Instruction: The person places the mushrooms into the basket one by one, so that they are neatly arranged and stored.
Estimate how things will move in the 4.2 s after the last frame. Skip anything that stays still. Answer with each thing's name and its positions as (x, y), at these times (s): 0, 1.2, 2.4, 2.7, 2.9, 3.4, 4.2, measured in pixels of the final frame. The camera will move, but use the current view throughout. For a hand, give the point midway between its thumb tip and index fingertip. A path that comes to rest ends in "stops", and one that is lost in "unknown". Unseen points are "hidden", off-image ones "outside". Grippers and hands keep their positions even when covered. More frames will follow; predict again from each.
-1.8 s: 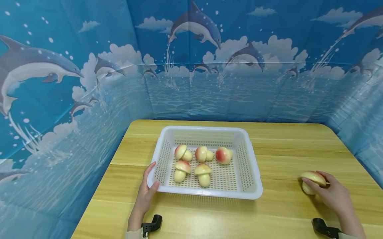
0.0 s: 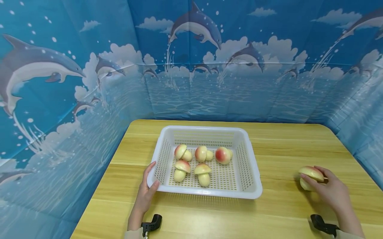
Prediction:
cream toy mushroom with red-tinted cap: (310, 177) (301, 160) (282, 149) (276, 146) (272, 145) (266, 145) (257, 148)
right hand: (317, 172) (306, 156) (286, 146) (280, 144) (277, 143) (270, 143) (259, 146)

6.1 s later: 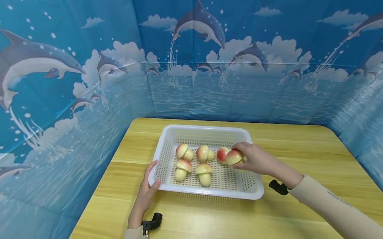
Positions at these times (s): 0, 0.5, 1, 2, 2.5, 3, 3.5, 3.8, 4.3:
cream toy mushroom with red-tinted cap: (236, 158) (232, 163) (231, 165) (228, 168) (229, 170) (230, 173) stops
right hand: (237, 160) (233, 163) (232, 165) (229, 168) (231, 171) (231, 173) (232, 173) stops

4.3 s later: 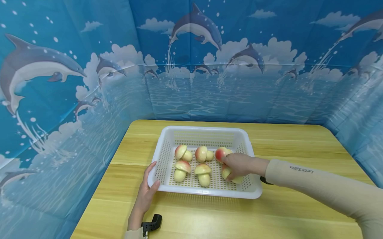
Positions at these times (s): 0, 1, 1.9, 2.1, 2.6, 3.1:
cream toy mushroom with red-tinted cap: (230, 174) (231, 175) (224, 175) stops
right hand: (232, 174) (232, 174) (231, 168) (230, 165) (231, 161) (235, 157)

